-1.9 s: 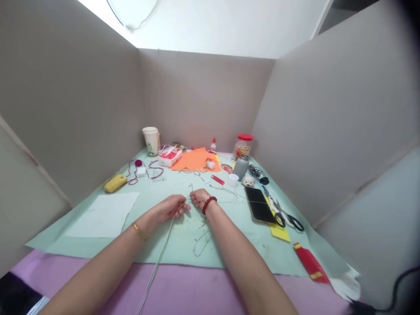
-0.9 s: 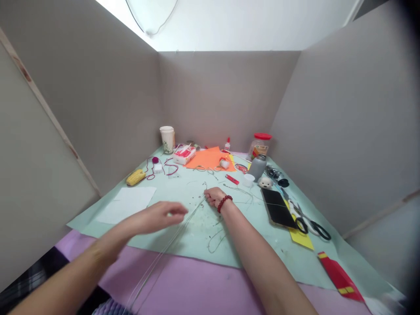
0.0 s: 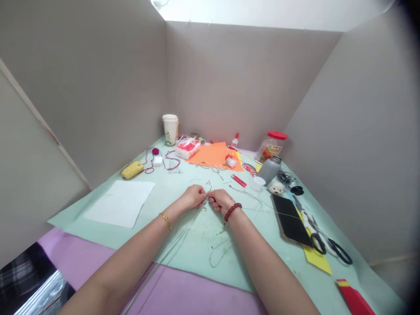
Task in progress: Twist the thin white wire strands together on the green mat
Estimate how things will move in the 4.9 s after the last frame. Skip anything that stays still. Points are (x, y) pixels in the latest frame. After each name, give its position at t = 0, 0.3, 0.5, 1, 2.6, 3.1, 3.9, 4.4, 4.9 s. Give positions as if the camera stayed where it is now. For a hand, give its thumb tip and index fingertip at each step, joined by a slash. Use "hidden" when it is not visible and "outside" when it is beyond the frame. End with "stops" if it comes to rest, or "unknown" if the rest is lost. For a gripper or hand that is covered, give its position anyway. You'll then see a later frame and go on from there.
thin white wire strands: (198, 214) (198, 213) (198, 214) (202, 215) (202, 208) (202, 207) (200, 209) (201, 208) (202, 205)
right hand: (208, 196)/(211, 196) (208, 197)/(210, 196) (208, 197)/(211, 197) (209, 197)/(211, 197) (219, 214)/(216, 219) (311, 203)/(310, 208) (403, 216)/(401, 216) (210, 198)/(211, 199) (222, 194)/(220, 197)

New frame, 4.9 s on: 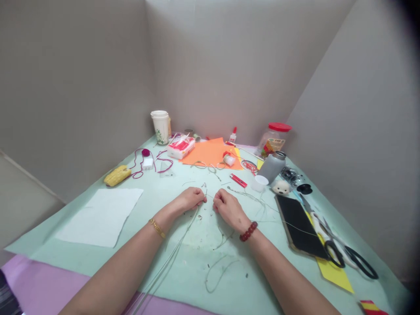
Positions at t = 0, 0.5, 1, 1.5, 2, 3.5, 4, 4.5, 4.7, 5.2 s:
thin white wire strands: (196, 214) (195, 213) (196, 213) (196, 214) (196, 216) (196, 217) (193, 220) (179, 234) (174, 226) (177, 197)
left hand: (205, 198)/(204, 202) (202, 197)/(202, 197) (202, 196)/(201, 198) (203, 199)/(203, 199) (203, 200)/(202, 205) (204, 200)/(204, 207) (206, 203)/(205, 209) (190, 241)/(190, 243) (160, 266)/(162, 266) unknown
right hand: (219, 200)/(217, 203) (218, 198)/(218, 203) (217, 197)/(216, 201) (217, 197)/(216, 200) (216, 198)/(215, 201) (211, 197)/(208, 202) (204, 198)/(208, 201) stops

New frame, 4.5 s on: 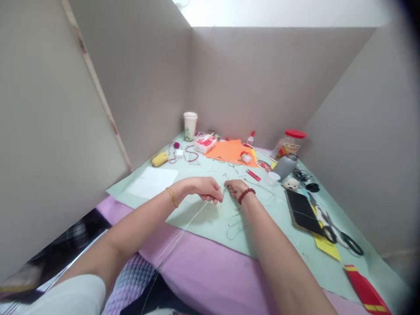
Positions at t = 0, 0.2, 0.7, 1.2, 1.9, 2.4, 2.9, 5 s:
thin white wire strands: (209, 201) (208, 193) (215, 171) (212, 173) (205, 199) hidden hidden (218, 196)
left hand: (222, 200)/(221, 202) (215, 196)/(214, 199) (194, 156)/(190, 160) (176, 162)/(171, 171) unknown

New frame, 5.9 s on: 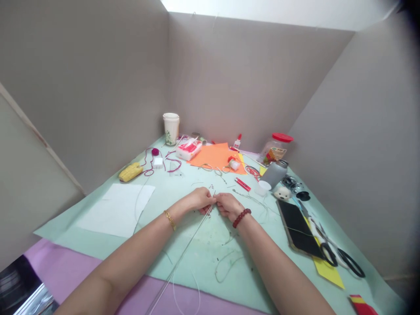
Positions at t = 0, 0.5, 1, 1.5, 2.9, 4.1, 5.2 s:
left hand: (217, 201)/(212, 207) (211, 200)/(209, 201) (211, 197)/(212, 201) (208, 198)/(214, 200) (212, 198)/(211, 201) stops
right hand: (214, 199)/(219, 200) (213, 199)/(219, 200) (213, 200)/(218, 201) (214, 200)/(217, 202) (219, 201)/(215, 207) (223, 204)/(217, 204) (224, 184)/(223, 185)

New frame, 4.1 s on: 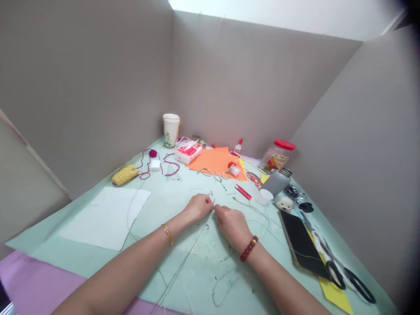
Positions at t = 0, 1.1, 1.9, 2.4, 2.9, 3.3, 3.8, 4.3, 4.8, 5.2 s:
right hand: (223, 214)/(216, 213) (224, 193)/(223, 193) (225, 199)/(225, 207) (223, 190)/(223, 192) (223, 190)/(224, 192) (212, 185)/(212, 186) (227, 201)/(223, 205) (222, 202)/(219, 206) (216, 193)/(215, 196) (224, 211)/(224, 214)

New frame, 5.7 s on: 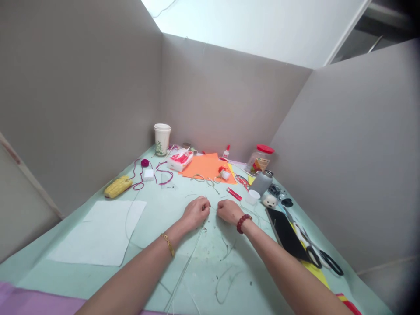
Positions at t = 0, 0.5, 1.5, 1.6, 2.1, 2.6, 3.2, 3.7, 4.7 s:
right hand: (223, 211)/(219, 215) (219, 203)/(219, 208) (219, 197)/(221, 193) (220, 199)/(221, 195) (218, 210)/(216, 214) (212, 199)/(211, 204) (216, 208)/(215, 211) (216, 209)/(217, 210) (221, 203)/(222, 206)

